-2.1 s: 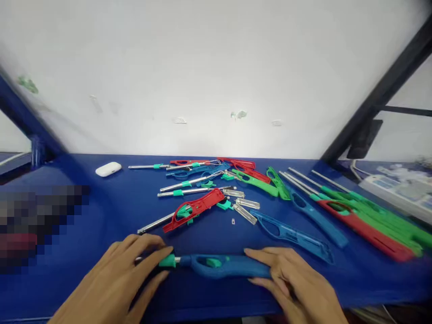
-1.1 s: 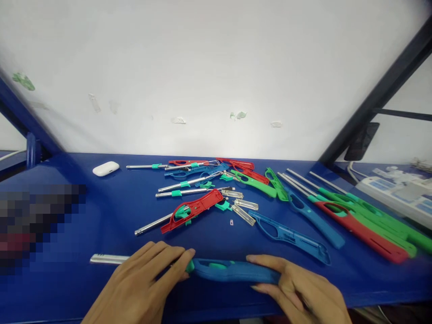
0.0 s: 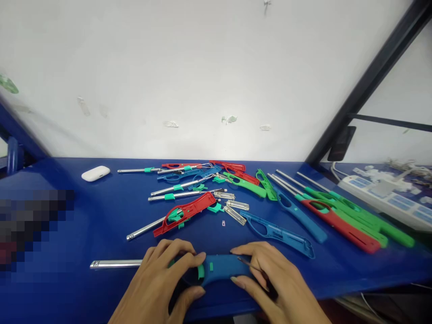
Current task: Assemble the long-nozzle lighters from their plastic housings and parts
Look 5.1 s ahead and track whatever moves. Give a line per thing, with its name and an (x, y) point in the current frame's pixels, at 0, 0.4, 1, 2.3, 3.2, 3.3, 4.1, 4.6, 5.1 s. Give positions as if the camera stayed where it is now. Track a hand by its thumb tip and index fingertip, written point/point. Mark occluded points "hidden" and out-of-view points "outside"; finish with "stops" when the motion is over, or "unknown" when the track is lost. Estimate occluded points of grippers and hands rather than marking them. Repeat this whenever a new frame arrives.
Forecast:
blue long-nozzle lighter: (205, 270) (207, 269) (195, 272) (195, 272) (195, 272) (195, 272) (200, 273) (201, 265) (202, 263)
small screwdriver with purple-red handle: (260, 274) (248, 246) (199, 206) (214, 210) (228, 210) (228, 209) (263, 255) (247, 263) (250, 258)
left hand: (189, 278)/(203, 259) (196, 262)/(204, 240) (178, 222)/(187, 208) (189, 223)/(197, 220) (183, 218)/(187, 224) (183, 218)/(187, 224) (186, 232)/(190, 238) (187, 239)/(194, 246) (189, 237)/(191, 247)
right hand: (238, 274)/(236, 264) (230, 246)/(237, 257) (207, 211)/(208, 219) (207, 215)/(218, 221) (217, 223)/(232, 223) (215, 222)/(232, 220) (238, 272)/(241, 261) (227, 273)/(232, 271) (224, 264)/(242, 274)

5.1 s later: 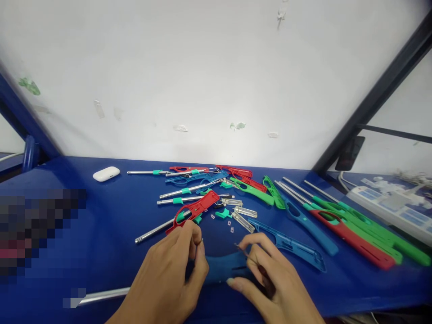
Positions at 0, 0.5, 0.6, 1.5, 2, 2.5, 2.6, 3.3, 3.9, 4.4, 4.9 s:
blue long-nozzle lighter: (212, 269) (212, 271) (212, 271) (212, 271) (212, 271) (212, 271) (212, 271) (212, 271) (180, 283) (186, 276) (186, 276)
small screwdriver with purple-red handle: (259, 267) (250, 258) (245, 258) (242, 266) (243, 265) (244, 265) (244, 266) (266, 265) (320, 256) (280, 240) (275, 241)
left hand: (199, 242)/(201, 252) (200, 234)/(201, 252) (204, 235)/(204, 252) (219, 238)/(218, 252) (217, 237)/(221, 251) (216, 239)/(221, 251) (216, 239)/(221, 251) (218, 254)/(225, 262) (243, 256)/(254, 263) (243, 253)/(253, 264) (243, 265)/(254, 255)
right hand: (232, 272)/(251, 283) (254, 252)/(250, 278) (251, 255)/(247, 279) (243, 266)/(240, 276) (245, 267)/(241, 277) (246, 267)/(241, 278) (246, 268)/(241, 277) (268, 262)/(279, 268) (313, 245)/(322, 241) (264, 238)/(263, 228) (264, 239)/(257, 225)

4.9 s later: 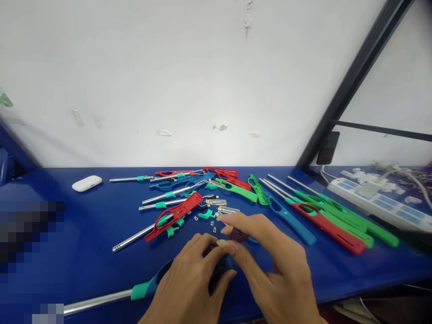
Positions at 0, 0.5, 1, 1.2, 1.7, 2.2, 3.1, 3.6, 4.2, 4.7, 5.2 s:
blue long-nozzle lighter: (159, 280) (158, 278) (156, 281) (156, 283) (142, 281) stops
small screwdriver with purple-red handle: (238, 236) (235, 231) (241, 231) (245, 230) (220, 222) (218, 240) (219, 244) (226, 244) (221, 241) (218, 246) (218, 250)
left hand: (223, 264)/(234, 253) (225, 266)/(230, 256) (224, 266)/(228, 255) (224, 267)/(228, 257) (210, 270)/(219, 258) (212, 271)/(219, 256) (213, 272)/(222, 253) (212, 270)/(222, 251) (213, 273)/(222, 254) (213, 272)/(221, 255) (213, 273)/(221, 257)
right hand: (230, 235)/(220, 221) (234, 231)/(221, 221) (229, 229)/(226, 209) (235, 226)/(230, 210) (201, 231)/(201, 227) (219, 223)/(199, 219) (229, 230)/(197, 219) (223, 223)/(215, 230) (220, 224)/(209, 225) (218, 230)/(203, 230) (227, 236)/(203, 226)

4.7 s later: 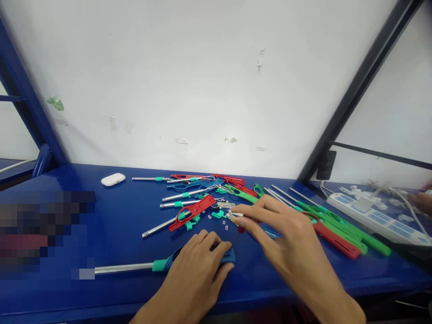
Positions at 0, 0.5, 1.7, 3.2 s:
right hand: (240, 216)/(228, 215) (249, 220)/(230, 211) (236, 218)/(245, 229) (235, 212)/(256, 227)

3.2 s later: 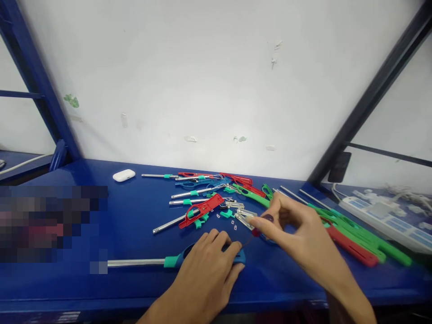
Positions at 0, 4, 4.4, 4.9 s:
small screwdriver with purple-red handle: (259, 229) (301, 210) (301, 225) (304, 232)
left hand: (239, 263)/(242, 251) (177, 207)/(184, 204) (191, 192)/(190, 183) (200, 189)/(199, 182)
right hand: (249, 213)/(270, 229) (284, 203)/(281, 210) (282, 235)/(280, 226) (294, 249)/(289, 240)

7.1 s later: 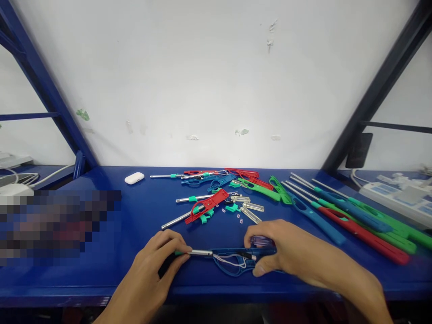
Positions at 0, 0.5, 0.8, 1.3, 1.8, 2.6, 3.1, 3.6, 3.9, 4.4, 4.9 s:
blue lighter housing half: (250, 259) (250, 259) (250, 257) (248, 254) (249, 252) (247, 250) (249, 253) (248, 253) (248, 253) (249, 253) (251, 256)
metal nozzle with green collar and wires: (188, 252) (190, 251) (194, 250) (196, 252) (197, 249) (194, 250) (189, 251) (189, 250) (192, 251) stops
left hand: (187, 251)/(190, 257) (191, 249)/(197, 255) (195, 248)/(198, 258) (200, 242)/(193, 258) (200, 245)/(197, 255) (202, 245)/(200, 252) (187, 255)/(198, 237) (187, 249)/(193, 250) (186, 248)/(196, 250) (191, 251)/(191, 256) (192, 252)/(192, 255)
right hand: (257, 274)/(250, 256) (256, 274)/(249, 255) (257, 274)/(249, 254) (255, 271)/(248, 254) (257, 268)/(250, 254) (252, 260)/(247, 244) (251, 255)/(248, 248) (252, 255)/(249, 248) (252, 255)/(250, 248) (253, 254)/(250, 249) (243, 244)/(246, 249)

